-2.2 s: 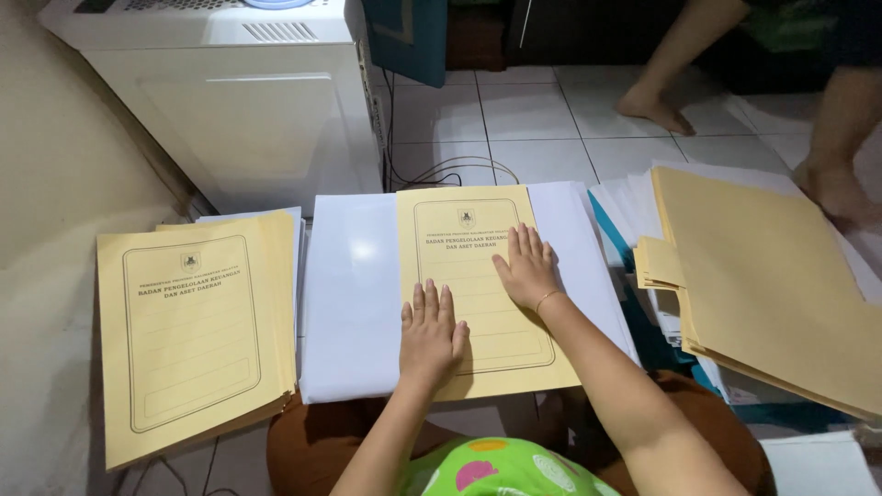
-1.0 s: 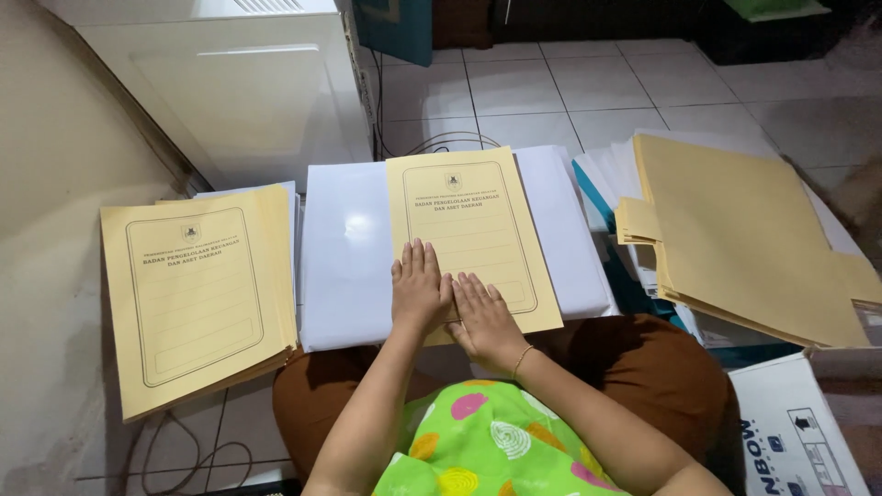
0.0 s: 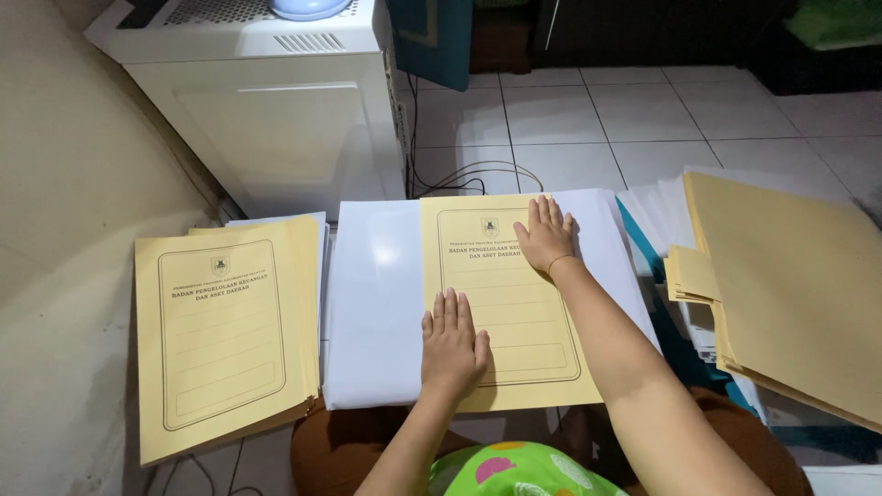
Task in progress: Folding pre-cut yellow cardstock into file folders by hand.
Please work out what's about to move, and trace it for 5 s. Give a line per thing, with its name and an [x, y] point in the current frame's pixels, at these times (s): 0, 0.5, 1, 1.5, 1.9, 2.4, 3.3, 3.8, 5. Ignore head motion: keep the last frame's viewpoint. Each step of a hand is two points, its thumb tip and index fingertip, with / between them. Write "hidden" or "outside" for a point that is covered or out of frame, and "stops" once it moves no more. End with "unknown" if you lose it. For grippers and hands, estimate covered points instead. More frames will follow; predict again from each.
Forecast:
left hand: [483, 332]/[462, 299] [481, 329]/[460, 294] [481, 329]/[460, 294] [483, 332]/[461, 299] [481, 330]/[461, 297] [482, 328]/[462, 294] [485, 331]/[465, 298] [483, 328]/[459, 294] [480, 240]/[446, 216]
right hand: [516, 223]/[533, 205] [528, 365]/[546, 330] [534, 365]/[549, 328] [517, 231]/[534, 209] [519, 249]/[536, 227] [513, 370]/[532, 332] [515, 214]/[533, 195] [538, 332]/[557, 301] [545, 336]/[559, 299]

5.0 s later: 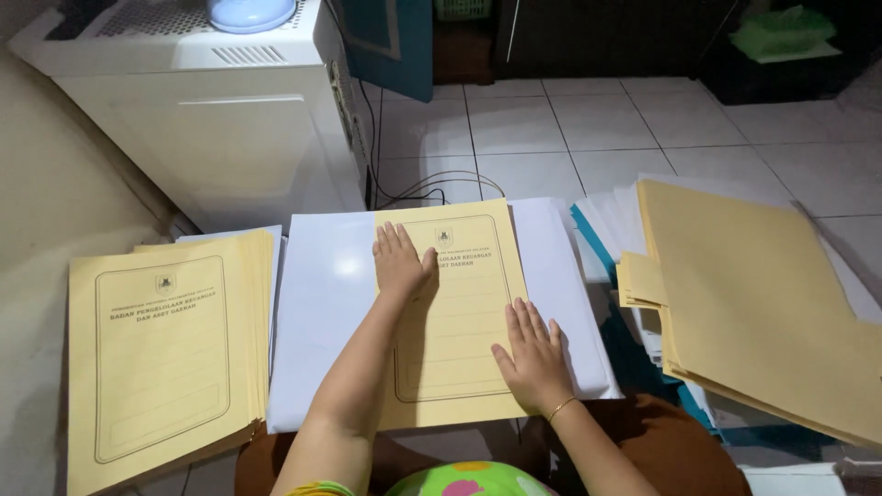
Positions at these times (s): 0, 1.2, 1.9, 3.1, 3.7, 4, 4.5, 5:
left hand: [432, 250]/[399, 227] [470, 377]/[445, 338] [422, 231]/[394, 208] [434, 377]/[397, 340] [428, 229]/[393, 207] [428, 255]/[396, 232] [449, 371]/[414, 336] [441, 368]/[409, 331]

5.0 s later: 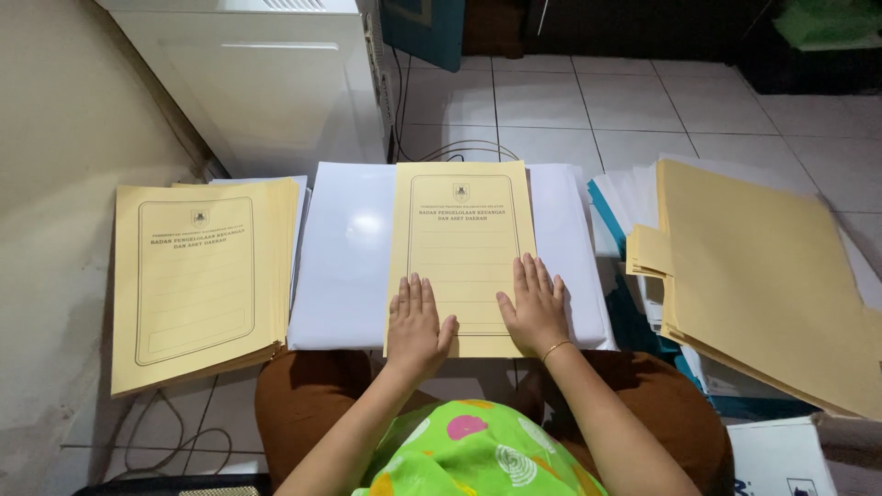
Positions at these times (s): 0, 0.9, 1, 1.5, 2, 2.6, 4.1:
yellow folder with printed cover: [462, 254] [464, 256] [464, 257] [462, 254] [456, 254] [424, 251] [197, 281]
left hand: [456, 315]/[427, 282] [450, 218]/[419, 194] [448, 248]/[419, 221] [486, 320]/[466, 283] [411, 315]/[389, 285] [358, 345]/[347, 335] [418, 280]/[402, 248]
right hand: [499, 293]/[517, 263] [502, 296]/[519, 265] [501, 294]/[518, 264] [498, 291]/[516, 262] [506, 290]/[516, 275] [512, 331]/[518, 309] [527, 259]/[527, 240]

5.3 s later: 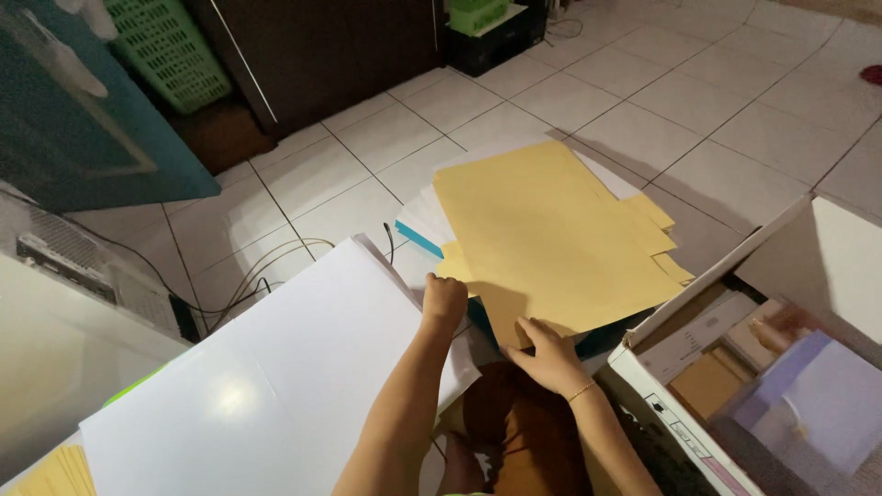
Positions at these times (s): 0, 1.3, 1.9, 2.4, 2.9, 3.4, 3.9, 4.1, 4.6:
pre-cut yellow cardstock sheet: [551, 241] [226, 425] [206, 481] [172, 480] [184, 475] [165, 487] [189, 466] [187, 468] [159, 477]
left hand: [452, 295]/[456, 299] outside [301, 458]/[258, 434] [281, 455]/[232, 432] [277, 455]/[224, 434] [276, 447]/[222, 428] [273, 451]/[222, 431] [272, 453]/[222, 430] [274, 446]/[221, 430]
right hand: [505, 342]/[521, 314] [452, 375]/[442, 360] [409, 349]/[398, 314] [335, 356]/[363, 318] [311, 296]/[343, 265] [387, 408]/[415, 358] [304, 287]/[334, 256] [322, 313]/[350, 277] [373, 400]/[388, 346]

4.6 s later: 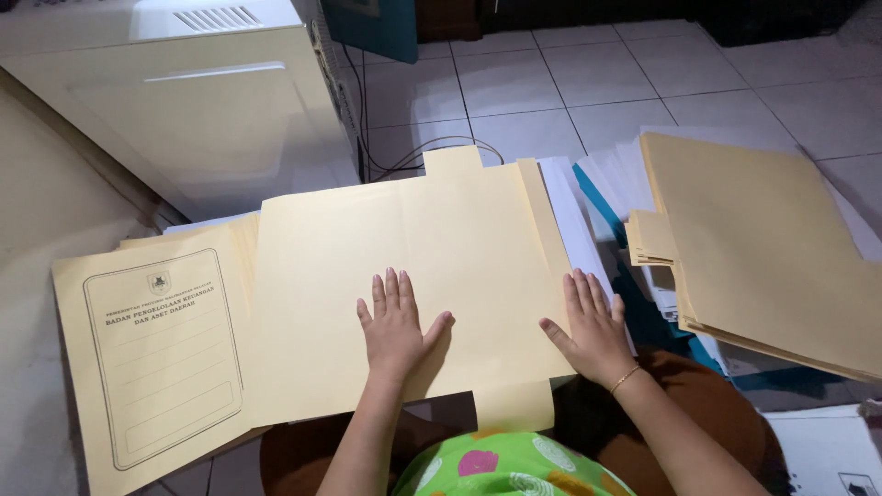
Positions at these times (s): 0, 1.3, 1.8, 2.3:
right hand: [541, 319]/[567, 279] [554, 393]/[558, 328] [485, 321]/[503, 287] [492, 317]/[509, 283]

